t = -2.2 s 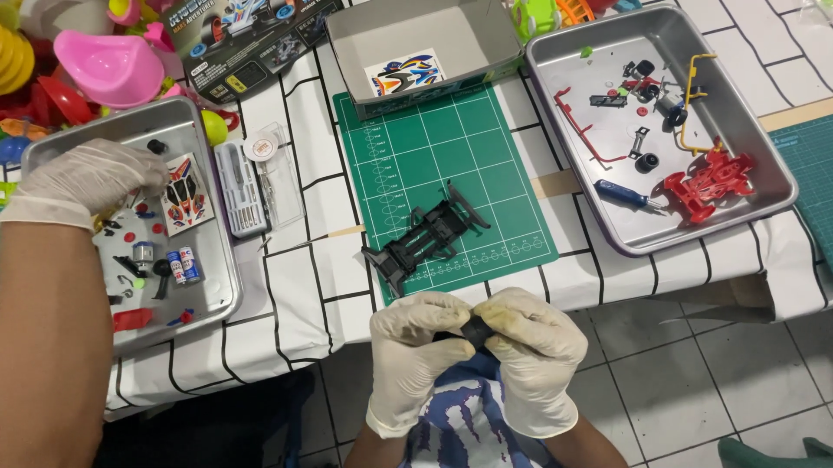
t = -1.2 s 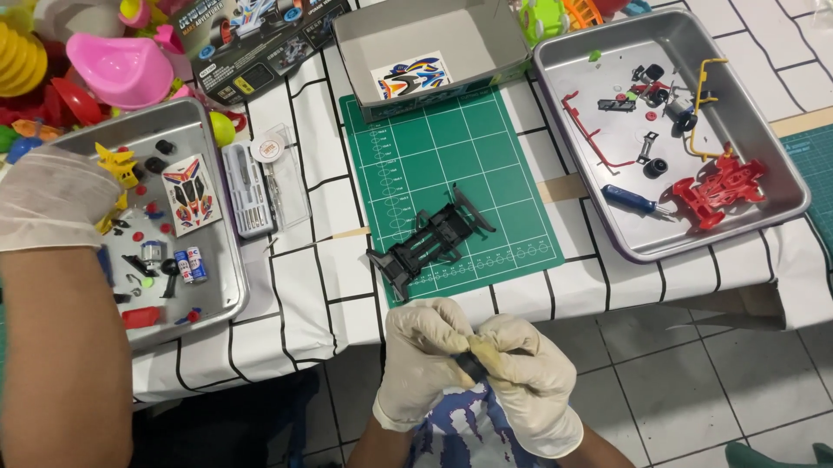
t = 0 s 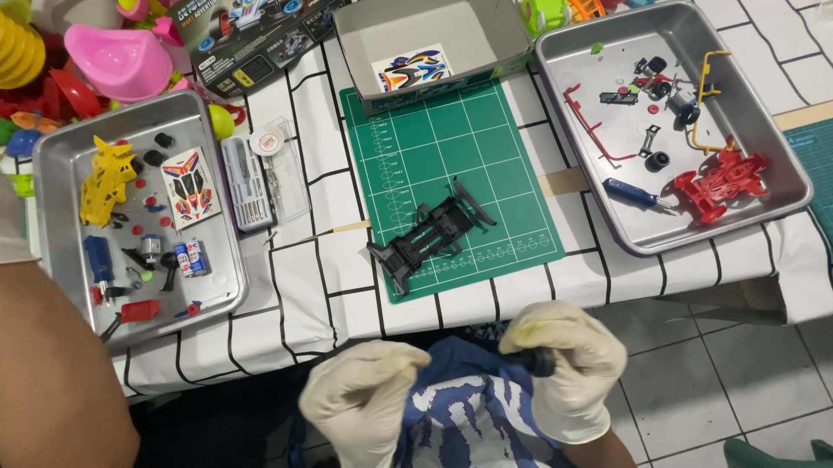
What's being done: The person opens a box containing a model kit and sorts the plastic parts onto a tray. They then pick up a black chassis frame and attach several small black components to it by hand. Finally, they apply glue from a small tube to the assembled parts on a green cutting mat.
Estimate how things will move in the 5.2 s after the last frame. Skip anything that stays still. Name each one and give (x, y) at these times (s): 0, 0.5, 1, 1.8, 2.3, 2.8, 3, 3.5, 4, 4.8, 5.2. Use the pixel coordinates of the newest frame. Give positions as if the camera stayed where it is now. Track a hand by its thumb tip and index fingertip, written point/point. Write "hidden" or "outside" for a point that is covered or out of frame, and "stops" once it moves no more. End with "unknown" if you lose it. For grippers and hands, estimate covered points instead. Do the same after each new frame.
black toy wheel: (540, 361) (485, 372) (482, 351) (694, 221) stops
black toy wheel: (660, 88) (660, 88) (660, 88) (660, 88) (660, 88) (660, 88) (660, 88) (660, 88) (668, 64) (657, 73) (687, 54)
left hand: (434, 368)/(419, 367) (494, 371)/(465, 354) (482, 361)/(452, 303) (419, 328)/(382, 280) (398, 341)/(370, 296) (397, 349)/(371, 302) (398, 347)/(375, 301) (393, 348)/(369, 300) (392, 345)/(369, 294) (383, 349)/(362, 301) (418, 339)/(396, 293)
right hand: (522, 336)/(513, 343) (487, 371)/(488, 355) (485, 355)/(486, 337) (691, 147)/(678, 132) (694, 112)/(669, 112) (661, 99)/(651, 88) (657, 94)/(655, 81) (678, 80)/(661, 59) (659, 78)/(650, 49) (649, 77)/(634, 64) (658, 82)/(663, 47)

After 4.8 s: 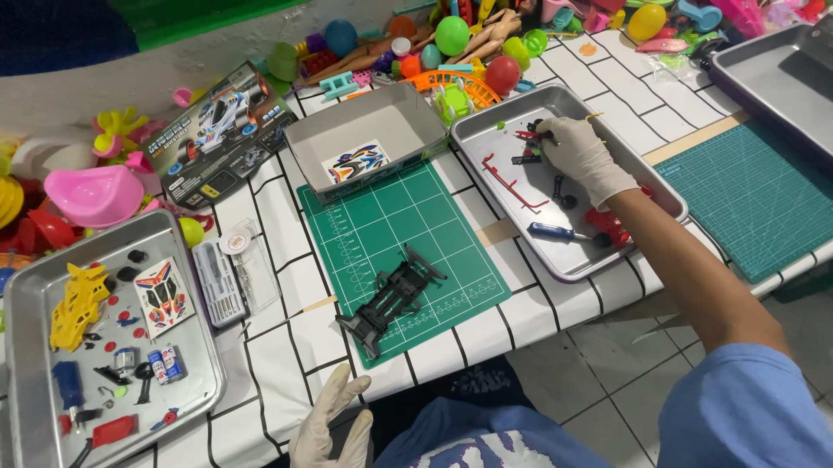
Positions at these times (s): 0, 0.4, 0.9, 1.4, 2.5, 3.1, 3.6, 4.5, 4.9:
black toy wheel: (545, 137) (540, 129) (453, 328) (457, 342) (442, 360) (436, 359) (444, 356) (569, 214) (577, 198)
left hand: (366, 408)/(341, 364) (394, 386)/(366, 346) (462, 344)/(435, 324) (466, 356)/(439, 342) (452, 377)/(427, 352) (446, 377)/(422, 350) (441, 361)/(438, 343) (389, 421)/(390, 347) (383, 428)/(386, 366)
right hand: (548, 139)/(535, 131) (544, 144)/(539, 120) (469, 338)/(468, 318) (468, 347)/(468, 329) (453, 366)/(452, 345) (448, 368)/(445, 352) (455, 358)/(471, 284) (574, 217)/(564, 201) (620, 144)/(601, 144)

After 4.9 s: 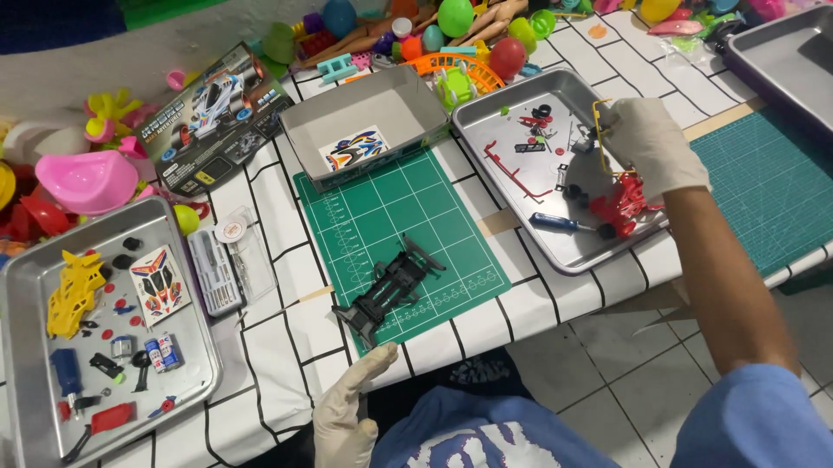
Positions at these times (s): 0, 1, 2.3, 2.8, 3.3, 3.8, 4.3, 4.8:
black toy wheel: (579, 202) (613, 188) stops
black toy wheel: (543, 112) (543, 112) (543, 112) (537, 115) (521, 279) (478, 360) (487, 383) (488, 368)
yellow plastic sprue: (600, 139) (576, 126) (579, 137) stops
left hand: (373, 423)/(378, 359) (362, 418)/(374, 369) (346, 438)/(359, 382) (347, 436)/(361, 382) (478, 366)/(463, 319) (481, 376)/(470, 340) (497, 392)/(478, 354) (508, 369)/(479, 353)
right hand: (624, 135)/(605, 134) (611, 133)/(604, 130) (552, 110)/(538, 100) (550, 117)/(534, 107) (526, 287)/(538, 264) (482, 373)/(491, 351) (498, 390)/(498, 369) (489, 399)/(491, 356)

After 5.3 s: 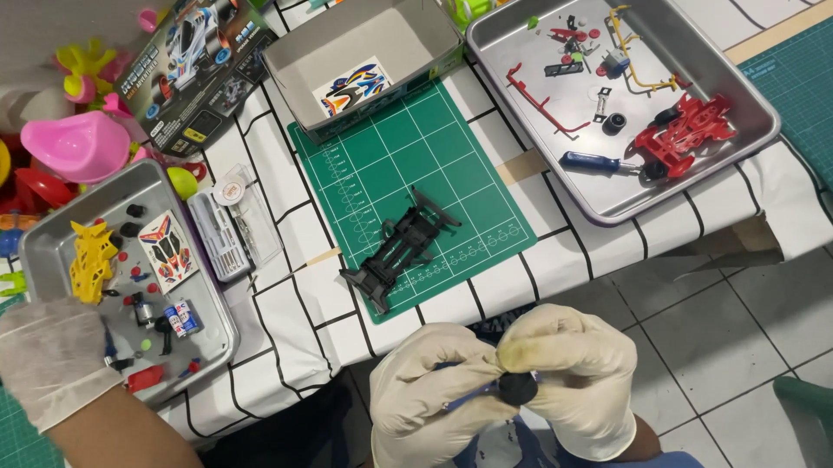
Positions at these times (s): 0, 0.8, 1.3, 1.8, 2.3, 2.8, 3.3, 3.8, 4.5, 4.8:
black toy wheel: (517, 387) (517, 380) (590, 225) (661, 94) stops
left hand: (523, 394)/(502, 361) (521, 378)/(504, 367) (429, 353)/(399, 305) (371, 320)/(334, 289) (388, 319)/(333, 276) (383, 312)/(336, 272) (379, 311)/(340, 274) (376, 311)/(325, 272) (382, 316)/(330, 276) (396, 303)/(339, 257)
right hand: (503, 388)/(508, 359) (511, 393)/(519, 358) (589, 235)/(603, 199) (682, 117)/(681, 85) (649, 148)/(684, 81) (626, 70)/(623, 54) (591, 57)/(577, 56) (587, 51)/(582, 36) (615, 53)/(588, 40) (601, 66)/(574, 64)

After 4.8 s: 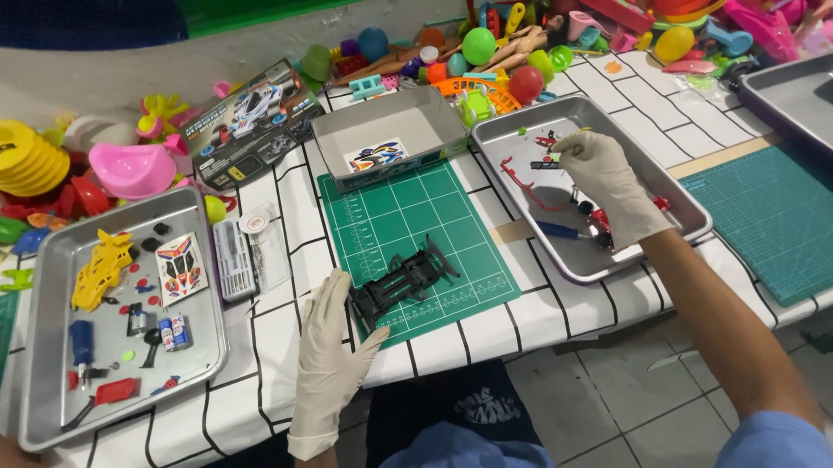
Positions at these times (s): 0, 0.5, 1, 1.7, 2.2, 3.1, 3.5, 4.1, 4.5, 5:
black car chassis: (402, 282) (352, 282) (364, 279) (380, 280) (380, 287) stops
small metal contact clip: (552, 149) hidden hidden (465, 268) (434, 247) (379, 209) (372, 204) (377, 208) (381, 206) (373, 199)
left hand: (388, 329)/(343, 277) (399, 346)/(355, 309) (367, 307)/(326, 259) (359, 242)/(376, 214) (378, 212)/(381, 211) (378, 210)/(378, 213) (368, 208)/(372, 209) (374, 214)/(375, 219) (384, 223)/(380, 223) (368, 201)/(370, 201)
right hand: (572, 158)/(551, 155) (450, 275)/(431, 256) (456, 273)/(447, 264) (476, 275)/(470, 262) (467, 278)/(452, 263) (382, 213)/(388, 201) (369, 226)/(374, 209) (378, 214)/(379, 201) (380, 205)/(385, 194) (374, 211)/(376, 197)

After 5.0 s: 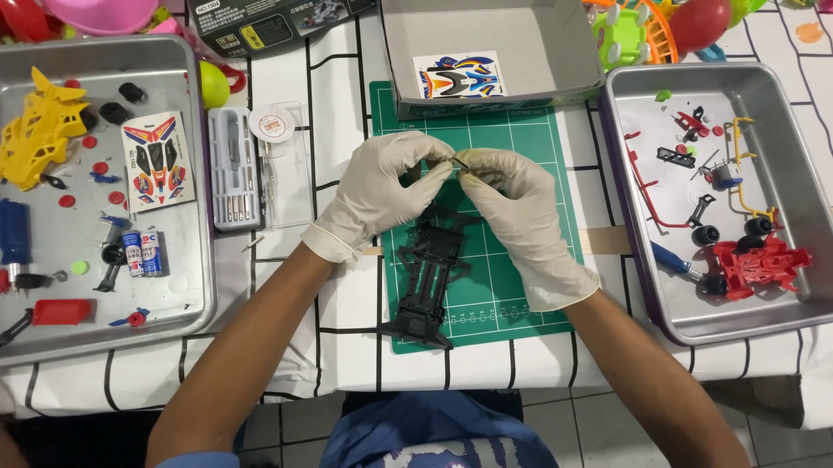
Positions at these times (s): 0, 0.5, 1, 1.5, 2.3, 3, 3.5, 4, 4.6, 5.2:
black car chassis: (431, 273) (431, 273) (432, 273) (432, 273) (433, 271) (432, 270) (433, 272) (433, 272) (438, 267) (448, 259)
small metal contact clip: (458, 161) (462, 168) hidden hidden hidden hidden hidden hidden (441, 237) (449, 231)
left hand: (453, 165)/(457, 167) (457, 177)/(459, 179) (466, 207)/(424, 200) (464, 209)/(422, 202) (463, 207)/(424, 202) (466, 207)/(425, 202) (457, 205)/(424, 200) (453, 205)/(424, 200) (454, 192)/(419, 197) (454, 165)/(420, 189)
right hand: (452, 175)/(460, 157) (464, 174)/(469, 161) (452, 236)/(451, 241) (441, 245)/(440, 246) (446, 241)/(435, 230) (456, 235)/(441, 227) (455, 231)/(432, 228) (453, 228)/(436, 225) (471, 227)/(453, 211) (806, 206)/(778, 184)

